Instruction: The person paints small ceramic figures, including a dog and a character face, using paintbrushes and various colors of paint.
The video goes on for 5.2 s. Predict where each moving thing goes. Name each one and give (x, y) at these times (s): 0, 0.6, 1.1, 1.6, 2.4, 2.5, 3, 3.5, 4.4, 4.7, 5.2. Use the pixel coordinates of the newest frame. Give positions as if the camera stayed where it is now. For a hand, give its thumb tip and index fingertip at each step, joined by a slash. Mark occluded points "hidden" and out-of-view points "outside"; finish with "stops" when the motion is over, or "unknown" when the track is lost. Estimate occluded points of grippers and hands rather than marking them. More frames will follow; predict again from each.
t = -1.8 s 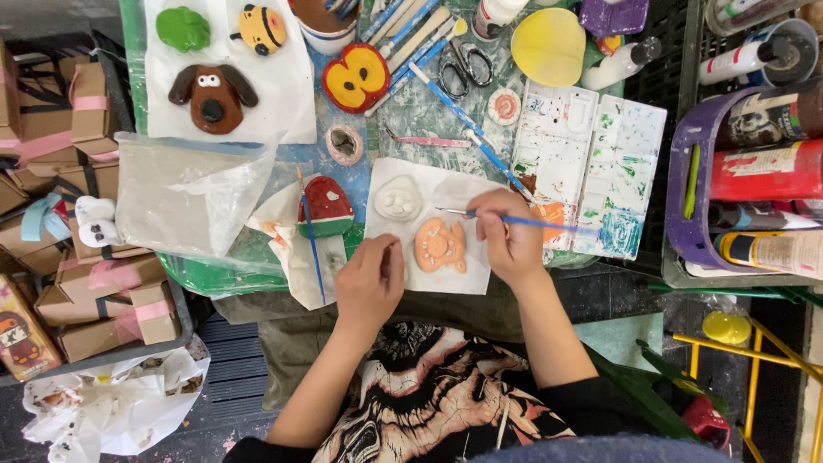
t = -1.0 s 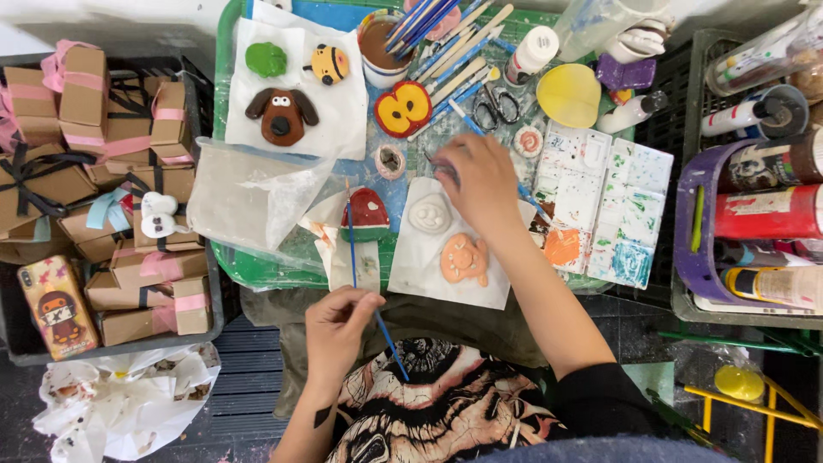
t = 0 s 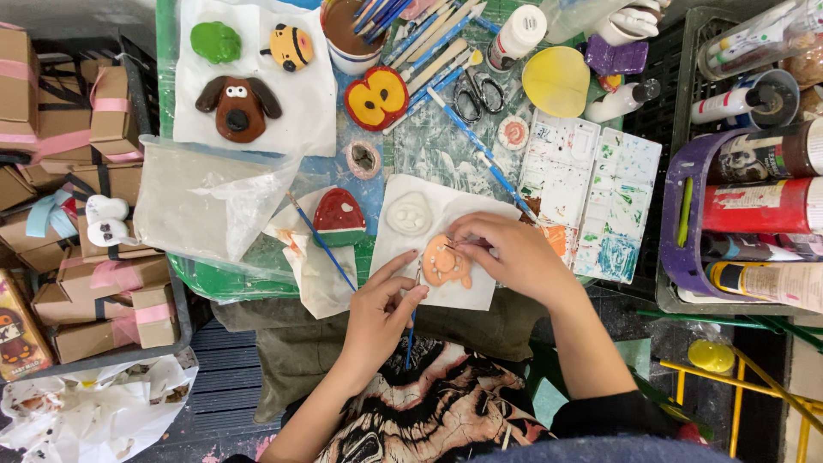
thin blue paintbrush with pale bristles: (413, 318) (411, 317) (413, 318) (323, 354) (308, 382) (309, 382) (315, 373) (336, 384) (427, 355) (527, 318) (501, 204)
pink tweezers: (471, 242) (470, 236) (471, 234) (397, 285) (347, 295) (347, 295) (368, 287) (364, 294) (465, 188) stops
thin blue paintbrush with orange-stained tip: (321, 240) (321, 240) (321, 240) (321, 240) (314, 255) (312, 256) (322, 250) stops
left hand: (423, 289)/(419, 295) (422, 288)/(416, 295) (423, 288)/(415, 295) (318, 323)/(316, 323) (318, 328)/(307, 326) (318, 328)/(307, 326) (315, 339)/(306, 337) (320, 331)/(331, 354) (414, 300)/(423, 297) (445, 306)/(463, 303) (420, 298)/(401, 301)
right hand: (463, 249)/(460, 239) (456, 247)/(456, 238) (461, 242)/(457, 232) (385, 292)/(384, 279) (323, 296)/(331, 280) (324, 298)/(333, 282) (375, 281)/(376, 277) (374, 289)/(376, 278) (423, 338)/(425, 336) (518, 296)/(505, 296) (474, 219)/(470, 218)

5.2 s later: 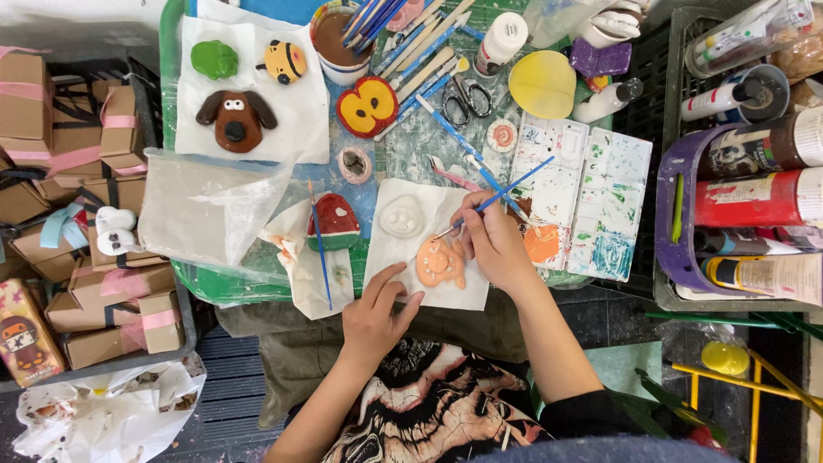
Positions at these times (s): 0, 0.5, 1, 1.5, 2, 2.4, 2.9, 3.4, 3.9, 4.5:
thin blue paintbrush with pale bristles: (494, 198) (495, 190) (515, 188) (424, 42) (434, 31) (534, 70) (512, 213) (497, 201) (502, 197) (503, 198)
right hand: (468, 213)/(464, 213) (468, 206)/(466, 206) (475, 196)/(479, 197) (377, 39)/(389, 34) (388, 27)/(401, 35) (483, 61)/(485, 65) (475, 224)/(478, 223) (464, 215)/(467, 217) (464, 212)/(467, 215) (470, 209)/(471, 211)

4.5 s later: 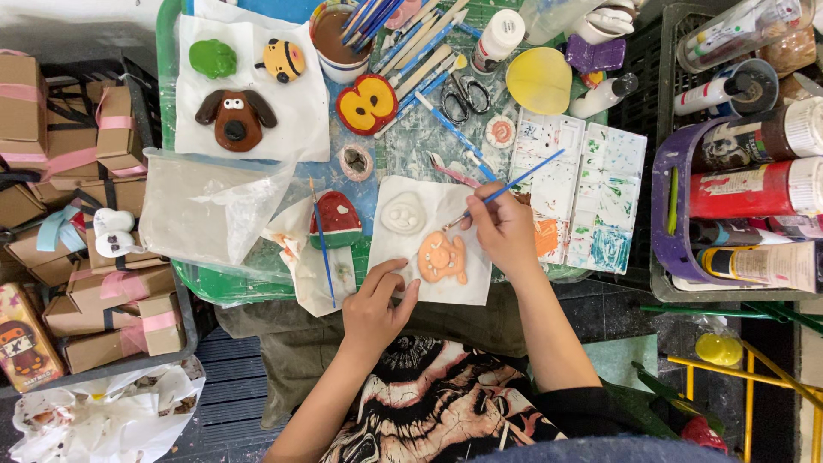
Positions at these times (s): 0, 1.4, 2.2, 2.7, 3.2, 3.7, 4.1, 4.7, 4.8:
thin blue paintbrush with pale bristles: (503, 190) (497, 187) (494, 189) (491, 190) (509, 198) (502, 188) (497, 188) (493, 179) (484, 184)
right hand: (470, 202)/(471, 204) (462, 204)/(466, 206) (465, 212)/(467, 214) (465, 212)/(465, 213) (485, 211)/(477, 214) (477, 205)/(472, 208) (473, 208)/(469, 213) (465, 202)/(462, 205) (461, 206)/(458, 209)

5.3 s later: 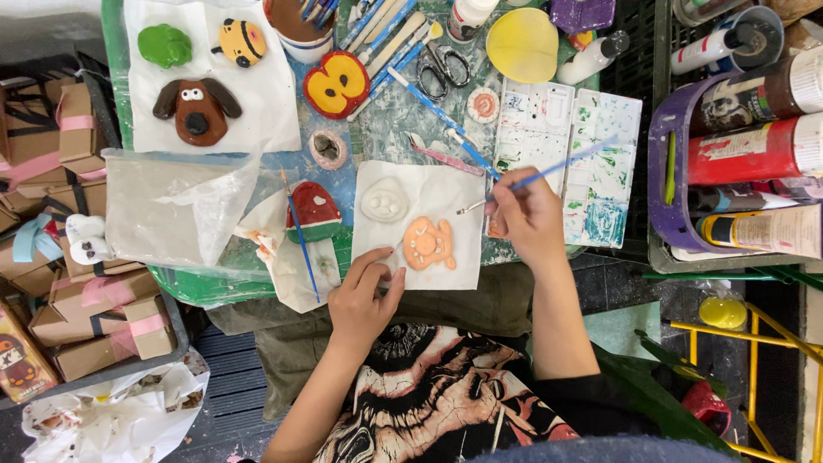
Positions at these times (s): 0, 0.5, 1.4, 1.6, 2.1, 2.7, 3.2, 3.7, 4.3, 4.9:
thin blue paintbrush with pale bristles: (538, 176) (502, 218) (584, 209) (636, 226) (586, 274) (542, 296) (509, 289) (522, 278) (525, 270) (517, 265)
left hand: (399, 268)/(384, 277) (398, 268)/(384, 279) (399, 270)/(384, 279) (398, 269)/(384, 279) (385, 274)/(385, 274) (383, 274)/(386, 275) (391, 273)/(386, 273) (382, 275)/(386, 276) stops
right hand: (498, 190)/(501, 188) (458, 221)/(460, 218) (535, 196)/(544, 195) (605, 203)/(607, 205) (551, 257)/(558, 255) (513, 276)/(522, 276) (479, 272)/(484, 270) (490, 266)/(497, 261) (494, 258)/(500, 255) (482, 257)/(487, 250)

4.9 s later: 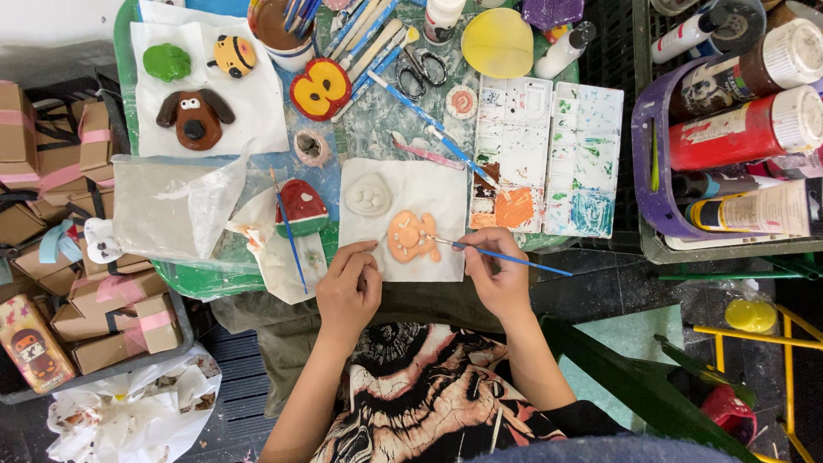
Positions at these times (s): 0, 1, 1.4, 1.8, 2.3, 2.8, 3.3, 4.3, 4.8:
thin blue paintbrush with pale bristles: (502, 256) (493, 259) (490, 266) (479, 283) (483, 279) (569, 243) (565, 247) (474, 215) (466, 218)
right hand: (467, 250)/(471, 242) (462, 251)/(467, 246) (457, 252)/(466, 252) (448, 261)/(458, 258) (453, 257)/(463, 253) (533, 232)/(536, 227) (529, 232)/(529, 228) (437, 221)/(439, 220) (433, 226)/(435, 223)

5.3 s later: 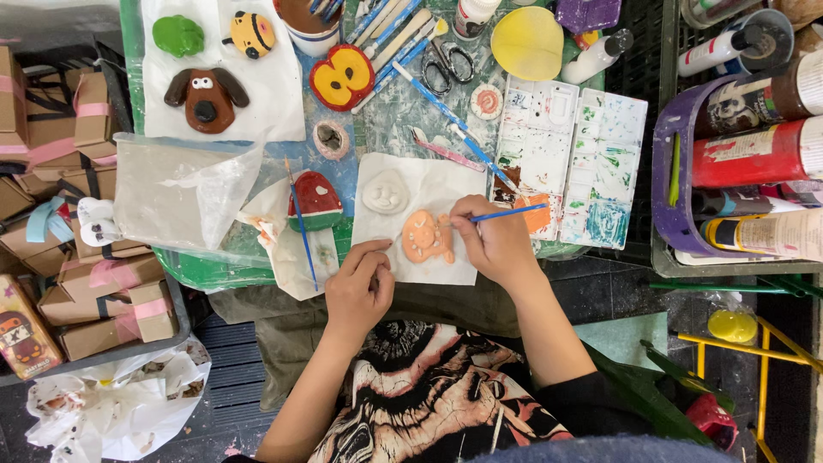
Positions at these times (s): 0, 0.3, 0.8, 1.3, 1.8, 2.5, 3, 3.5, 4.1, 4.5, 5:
thin blue paintbrush with pale bristles: (495, 216) (486, 219) (472, 220) (483, 211) (474, 217) (498, 227) (473, 237) (473, 232) (463, 223) (461, 216) (462, 192)
right hand: (455, 218)/(456, 217) (453, 225)/(455, 224) (443, 224)/(447, 223) (449, 215)/(451, 215) (441, 225)/(446, 220) (461, 228)/(463, 229) (441, 239)/(448, 235) (442, 236)/(447, 230) (439, 230)/(441, 229) (435, 225)/(437, 223) (440, 208)/(441, 206)

